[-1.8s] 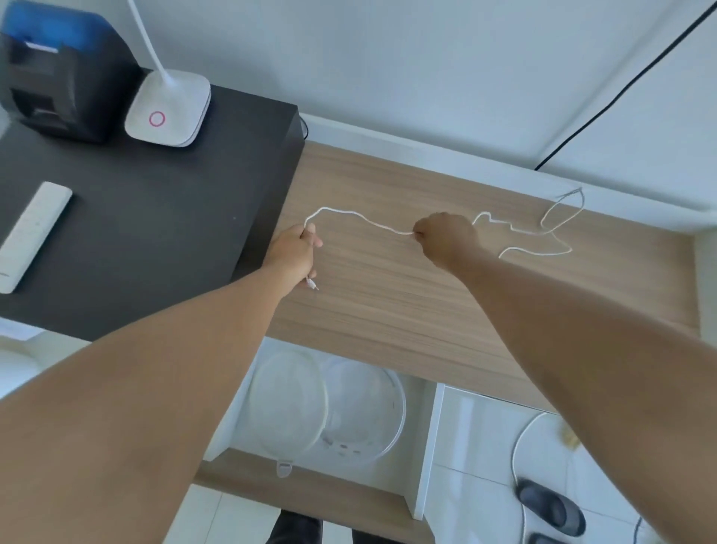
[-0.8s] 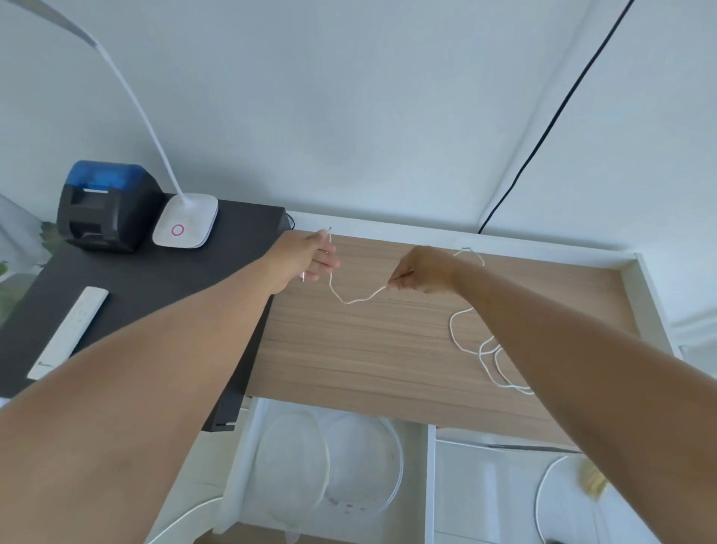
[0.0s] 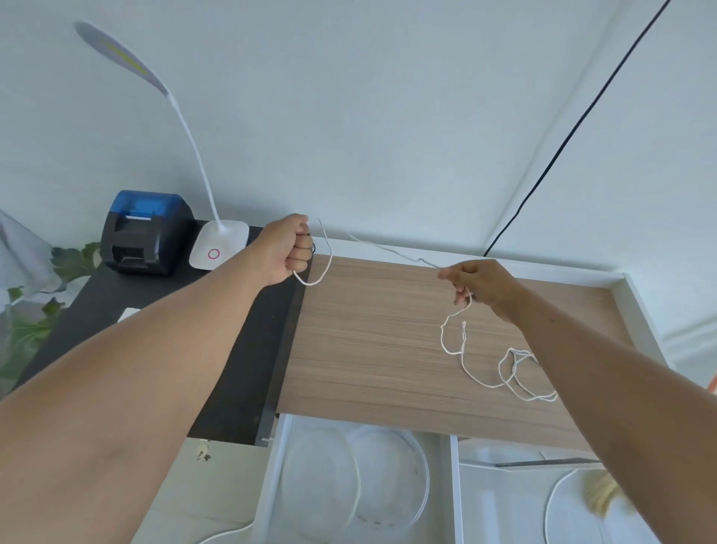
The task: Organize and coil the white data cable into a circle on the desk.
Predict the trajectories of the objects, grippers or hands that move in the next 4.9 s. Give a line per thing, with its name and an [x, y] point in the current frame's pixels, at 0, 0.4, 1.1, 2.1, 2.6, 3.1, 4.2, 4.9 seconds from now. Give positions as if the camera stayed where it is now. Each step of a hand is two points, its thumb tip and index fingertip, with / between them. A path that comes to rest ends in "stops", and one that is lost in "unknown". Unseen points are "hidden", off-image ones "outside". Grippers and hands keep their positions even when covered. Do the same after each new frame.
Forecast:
white data cable: [450, 317] [445, 272] [396, 259] [396, 287] [391, 276] [340, 239] [382, 280] [329, 228]
left hand: [306, 225]/[295, 233] [278, 201]/[297, 203] [372, 259]/[383, 282] [329, 210]/[346, 225] [381, 248]/[385, 272] [320, 210]/[317, 217] [381, 245]/[380, 268] [306, 195]/[315, 205]
right hand: [440, 274]/[443, 283] [450, 276]/[449, 282] [400, 256]/[401, 270] [425, 290]/[424, 295] [402, 260]/[406, 265] [470, 264]/[465, 271] [414, 265]/[420, 267] [471, 256]/[468, 265]

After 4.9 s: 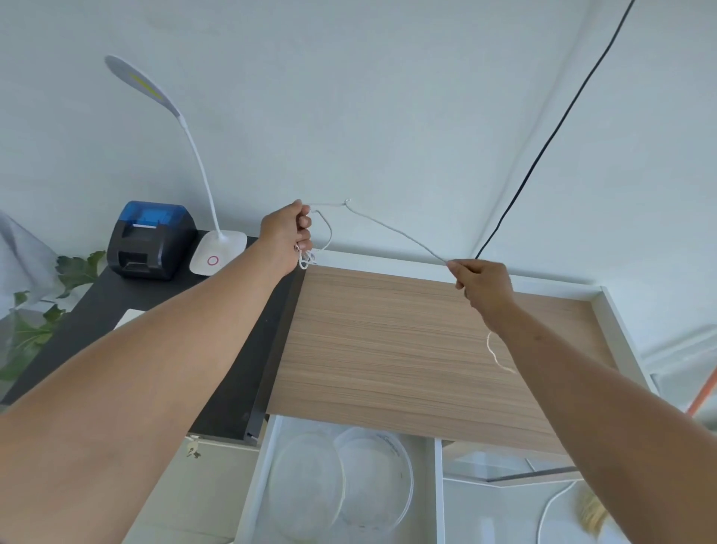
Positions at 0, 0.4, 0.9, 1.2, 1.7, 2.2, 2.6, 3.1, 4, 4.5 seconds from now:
white data cable: [319, 236] [357, 251] [363, 278] [364, 281] [324, 243] [341, 253] [354, 274] [367, 286] [364, 273] [373, 282]
left hand: [300, 206]/[307, 214] [331, 217]/[338, 226] [363, 244]/[366, 261] [372, 240]/[357, 260] [306, 213]/[306, 223] [332, 216]/[344, 232] [356, 241]/[359, 255] [373, 253]/[364, 271] [356, 239]/[359, 257] [363, 234]/[355, 261]
right hand: [450, 264]/[447, 272] [401, 296]/[405, 300] [387, 261]/[391, 273] [416, 264]/[422, 271] [439, 283]/[438, 289] [393, 287]/[394, 292] [391, 260]/[387, 266] [406, 284]/[403, 289] [403, 279]/[395, 282] [385, 290]/[371, 293]

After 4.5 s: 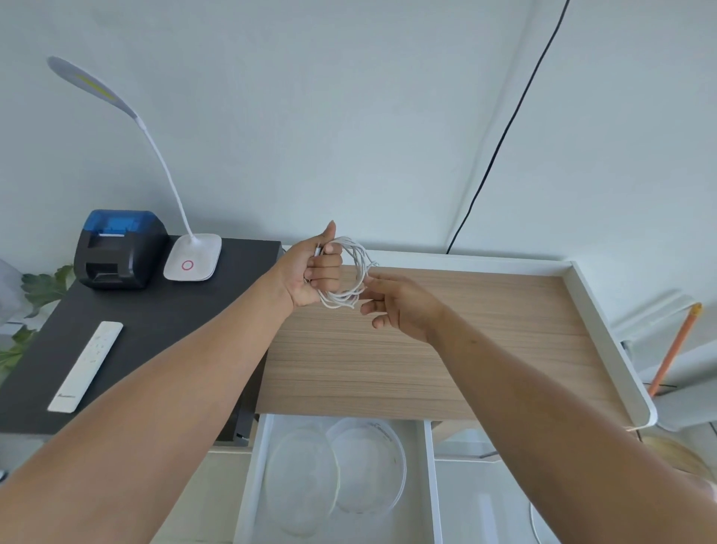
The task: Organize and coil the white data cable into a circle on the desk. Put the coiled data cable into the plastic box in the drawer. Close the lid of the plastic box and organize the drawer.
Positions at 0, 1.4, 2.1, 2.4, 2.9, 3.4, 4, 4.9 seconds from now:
white data cable: [350, 273] [377, 406] [387, 484] [370, 475] [368, 480] [364, 492] stops
round translucent plastic lid: [301, 480] [301, 480] [301, 480] [301, 480] [301, 480] [301, 480] [304, 475] [372, 479]
left hand: [336, 226]/[329, 253] [349, 394]/[361, 401] [366, 483]/[374, 494] [359, 482]/[345, 488] [362, 507]/[353, 503] [349, 510]/[355, 518] [306, 511]/[314, 511] [331, 476]/[327, 499]
right hand: [362, 279]/[349, 284] [388, 398]/[396, 401] [389, 456]/[404, 475] [383, 468]/[385, 470] [377, 473]/[385, 477] [380, 456]/[373, 445] [330, 472]/[341, 471] [399, 457]/[405, 437]

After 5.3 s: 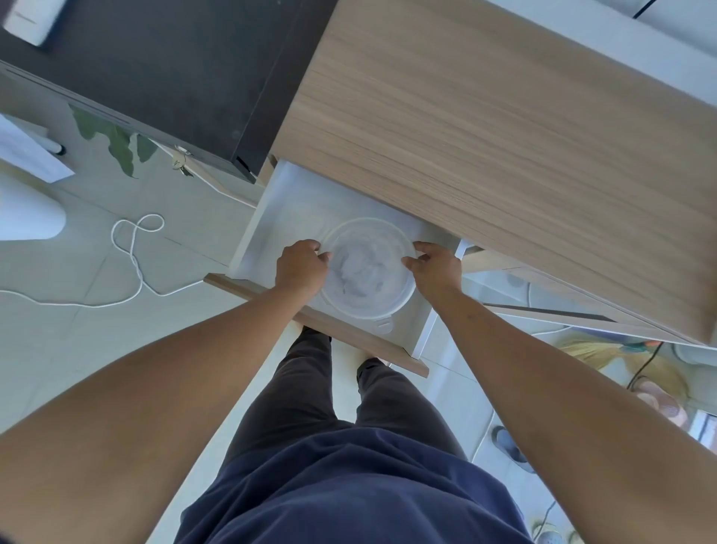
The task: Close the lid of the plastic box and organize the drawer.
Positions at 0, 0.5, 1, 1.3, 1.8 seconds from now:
left hand: [324, 249]/[314, 244] [322, 250]/[314, 217] [340, 244]/[326, 218] [361, 247]/[381, 218] [343, 286]/[374, 231]
right hand: [405, 256]/[415, 243] [404, 264]/[428, 266] [380, 286]/[415, 260] [367, 334]/[402, 270] [375, 329]/[404, 273]

